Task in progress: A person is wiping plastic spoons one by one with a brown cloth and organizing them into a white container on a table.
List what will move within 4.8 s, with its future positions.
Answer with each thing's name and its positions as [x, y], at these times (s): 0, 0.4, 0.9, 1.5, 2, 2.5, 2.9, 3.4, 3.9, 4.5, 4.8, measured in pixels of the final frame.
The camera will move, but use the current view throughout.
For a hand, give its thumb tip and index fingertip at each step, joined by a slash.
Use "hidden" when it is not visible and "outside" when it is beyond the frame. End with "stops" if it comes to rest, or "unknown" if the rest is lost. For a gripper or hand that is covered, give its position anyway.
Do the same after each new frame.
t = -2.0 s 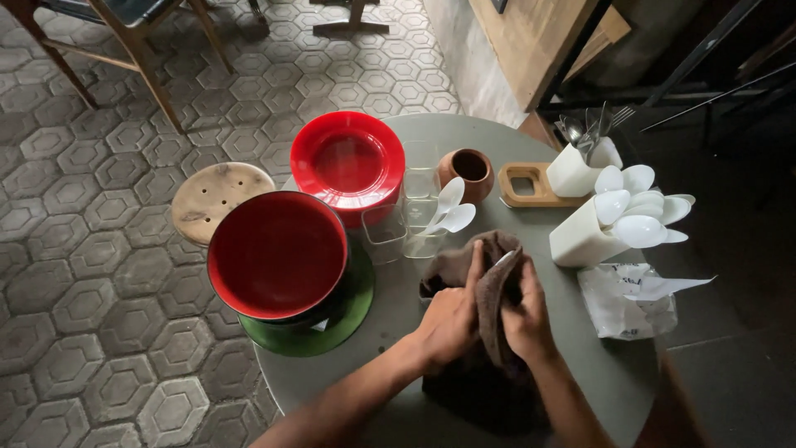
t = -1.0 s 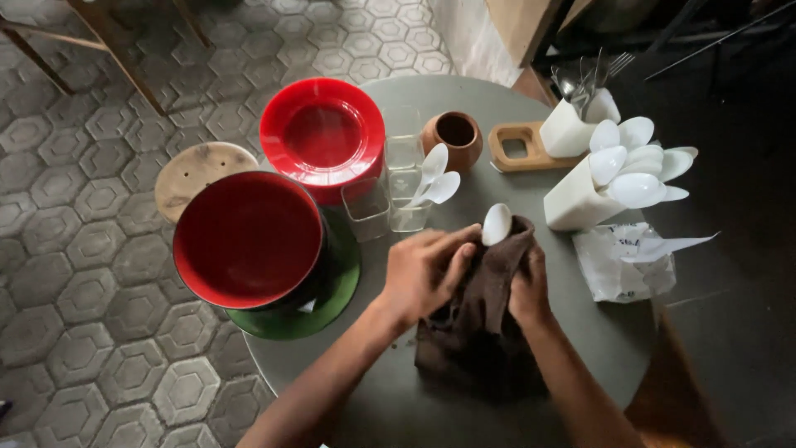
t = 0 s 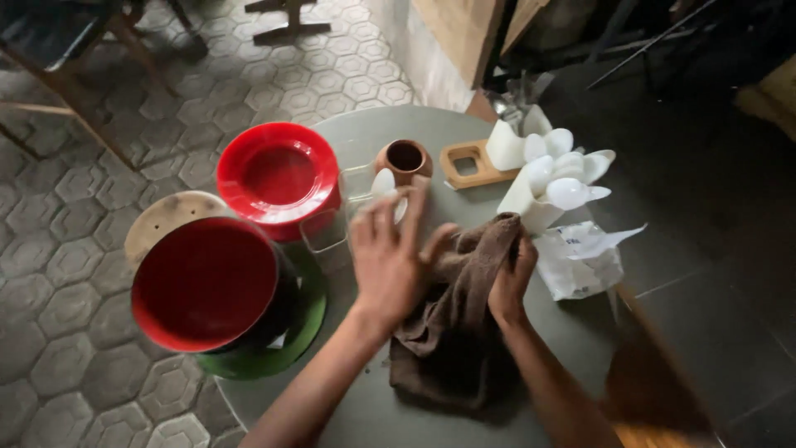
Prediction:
brown cloth: [458, 311] [460, 339] [458, 336] [456, 317] [447, 322] [450, 314] [445, 315] [442, 328] [443, 320] [436, 319] [435, 322]
white plastic spoon: hidden [560, 163] [500, 228] [443, 257] [424, 245] [447, 248] [434, 257] [429, 256] [415, 276] [424, 251] hidden
left hand: [452, 226]/[426, 181] [565, 205]/[568, 164] [523, 244]/[506, 178] [433, 286]/[437, 240] [427, 269]/[418, 236] [431, 292]/[431, 247] [425, 275]/[428, 252] [425, 282]/[420, 248] [427, 272]/[418, 263] [425, 267]/[424, 239] [413, 256]/[410, 276]
right hand: [502, 231]/[493, 227] [528, 214]/[534, 206] [489, 236]/[501, 208] [464, 246]/[455, 239] [461, 248]/[466, 228] [451, 261]/[449, 247] [448, 264]/[443, 265] [435, 269]/[435, 260] [446, 268]/[443, 277] [440, 265]/[443, 246] [422, 282]/[419, 262]

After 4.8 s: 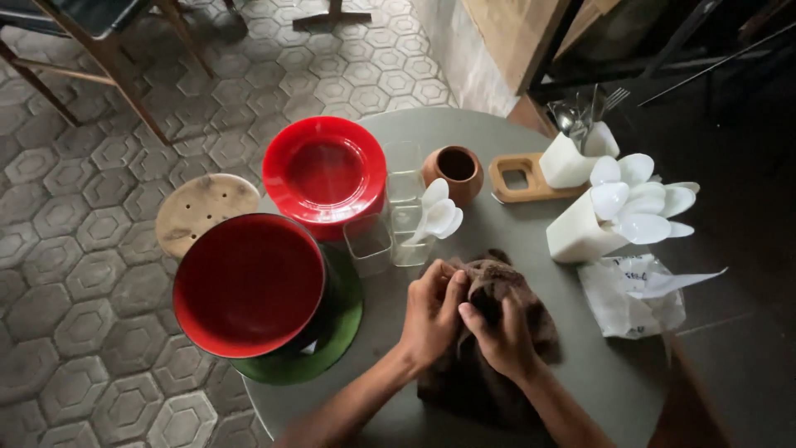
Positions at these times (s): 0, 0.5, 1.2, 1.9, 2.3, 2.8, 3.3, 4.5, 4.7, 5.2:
brown cloth: [479, 348] [475, 346] [489, 330] [483, 336] [480, 346] [479, 340] [486, 353] [467, 354] [470, 356] [501, 326]
white plastic spoon: hidden hidden hidden [487, 251] [469, 280] [472, 280] [488, 295] [436, 293] [434, 276] [438, 272]
left hand: [461, 276]/[455, 296] [467, 283]/[468, 285] [473, 314]/[465, 311] [475, 297]/[455, 312] [485, 301]/[478, 261] [484, 301]/[492, 272] [493, 323]/[497, 278] [444, 307]/[436, 263] [447, 293]/[444, 262] [467, 278]/[453, 281]
right hand: [468, 303]/[465, 281] [483, 281]/[488, 268] [486, 276]/[503, 249] [495, 294]/[482, 277] [476, 300]/[471, 284] [491, 287]/[478, 285] [507, 308]/[503, 312] [468, 320]/[455, 316] [466, 319]/[460, 286] [543, 257]/[531, 245]

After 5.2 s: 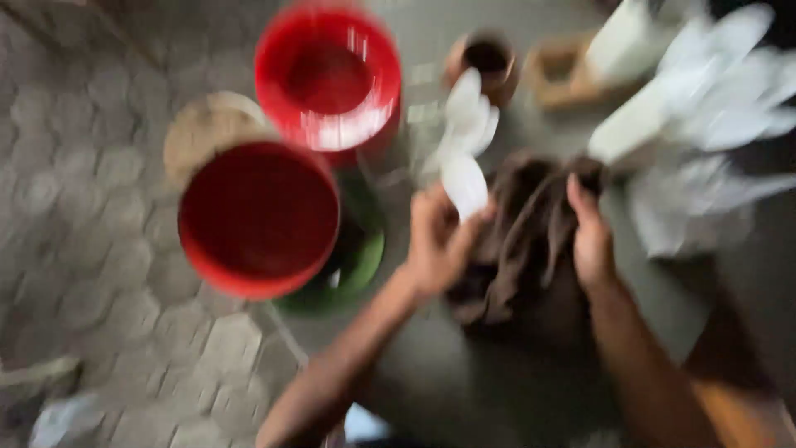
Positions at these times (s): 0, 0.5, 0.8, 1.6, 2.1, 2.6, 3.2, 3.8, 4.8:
brown cloth: [522, 249] [525, 251] [526, 233] [507, 265] [503, 274] [513, 238] [518, 255] [517, 259] [539, 238]
white plastic spoon: [464, 189] [500, 195] [504, 196] [509, 187] [510, 201] [523, 197] [514, 206] [514, 203] [532, 187]
left hand: [496, 195]/[480, 198] [509, 210]/[469, 240] [509, 212]/[474, 243] [505, 213]/[485, 225] [508, 220]/[486, 235] [519, 228]/[515, 241] [513, 229]/[506, 239] [509, 225]/[501, 230] [505, 213]/[514, 193]
right hand: [578, 175]/[564, 163] [556, 209]/[554, 188] [577, 209]/[579, 213] [516, 209]/[513, 182] [522, 202]/[515, 200] [539, 208]/[520, 190] [535, 180]/[521, 190] [526, 187]/[509, 194] [597, 185]/[593, 177]

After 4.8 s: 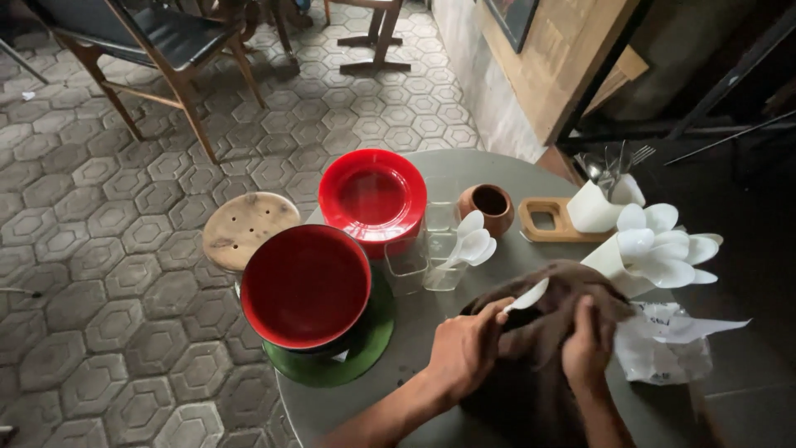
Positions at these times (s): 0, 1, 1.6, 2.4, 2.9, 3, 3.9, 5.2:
brown cloth: [535, 348] [508, 364] [514, 363] [518, 368] [521, 368] [523, 363] [513, 371] [498, 364]
white plastic spoon: [525, 299] [512, 292] [513, 294] [514, 298] [515, 308] [509, 297] [528, 327] [463, 301]
left hand: [502, 319]/[510, 302] [493, 328]/[494, 303] [497, 335]/[505, 316] [502, 326]/[508, 315] [511, 333]/[507, 328] [503, 326]/[502, 323] [504, 320]/[506, 319] [483, 298]/[492, 314]
right hand: [583, 303]/[579, 296] [504, 308]/[527, 280] [511, 307]/[533, 284] [523, 310]/[526, 289] [547, 318]/[547, 303] [533, 307]/[530, 297] [543, 301]/[535, 304] [485, 363]/[472, 349]

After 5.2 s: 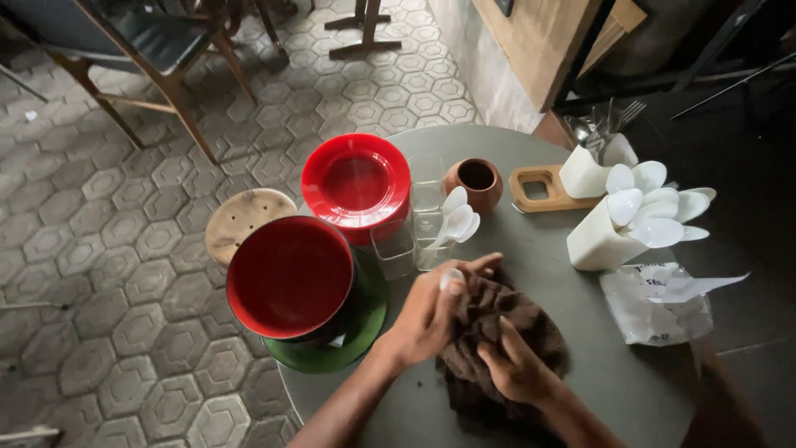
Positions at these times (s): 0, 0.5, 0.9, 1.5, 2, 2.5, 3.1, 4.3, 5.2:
brown cloth: [488, 342] [483, 354] [506, 346] [512, 304] [520, 361] [530, 328] [508, 335] [504, 332] [515, 335]
white plastic spoon: [451, 283] [409, 209] [457, 215] hidden hidden [442, 245] stops
white plastic spoon: hidden hidden hidden hidden [661, 227] [491, 291] [503, 276] [493, 268] [482, 339]
left hand: [455, 280]/[472, 295] [409, 209]/[426, 200] [465, 218]/[449, 197] [658, 263]/[642, 242] [660, 248]/[654, 241] [485, 272]/[502, 275] [504, 292]/[508, 285] [496, 289]/[497, 284] [486, 277]/[490, 292]
right hand: [481, 341]/[468, 328] [481, 303]/[466, 297] [543, 267]/[546, 305] [592, 256]/[584, 258] [565, 252]/[557, 251] [559, 264]/[552, 247] [515, 284]/[502, 276] [516, 276]/[533, 269] [496, 284]/[511, 256]

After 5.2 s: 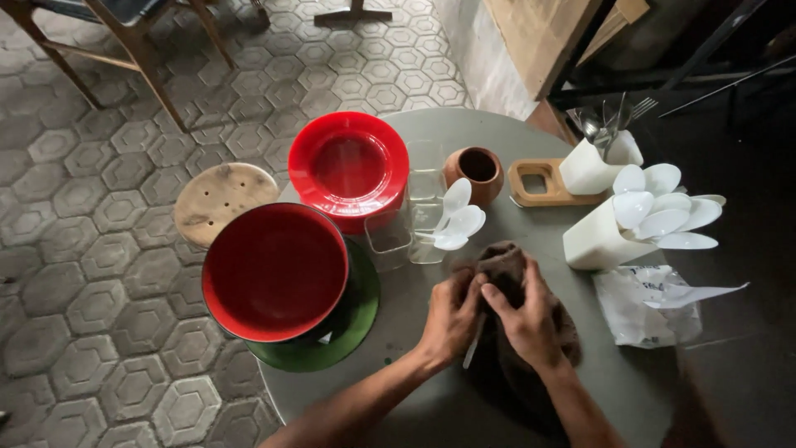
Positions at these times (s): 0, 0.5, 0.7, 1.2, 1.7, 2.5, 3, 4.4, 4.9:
brown cloth: [507, 336] [499, 342] [500, 339] [498, 340] [498, 346] [503, 349] [505, 352] [512, 326] [514, 322]
white plastic spoon: [474, 339] [480, 267] [478, 267] [486, 264] [478, 261] [492, 299] [491, 299] [451, 271] [433, 267]
left hand: [481, 275]/[483, 290] [486, 278]/[484, 276] [491, 281]/[477, 285] [481, 290]/[489, 276] [488, 275]/[477, 274] [507, 309]/[517, 283] [511, 320]/[512, 292] [474, 273]/[480, 291] [437, 252]/[452, 248]
right hand: [491, 282]/[507, 253] [485, 288]/[491, 268] [473, 311]/[480, 266] [495, 298]/[510, 243] [488, 291]/[519, 252] [491, 306]/[482, 306] [503, 310]/[475, 285] [468, 326]/[487, 335] [456, 335]/[472, 344]

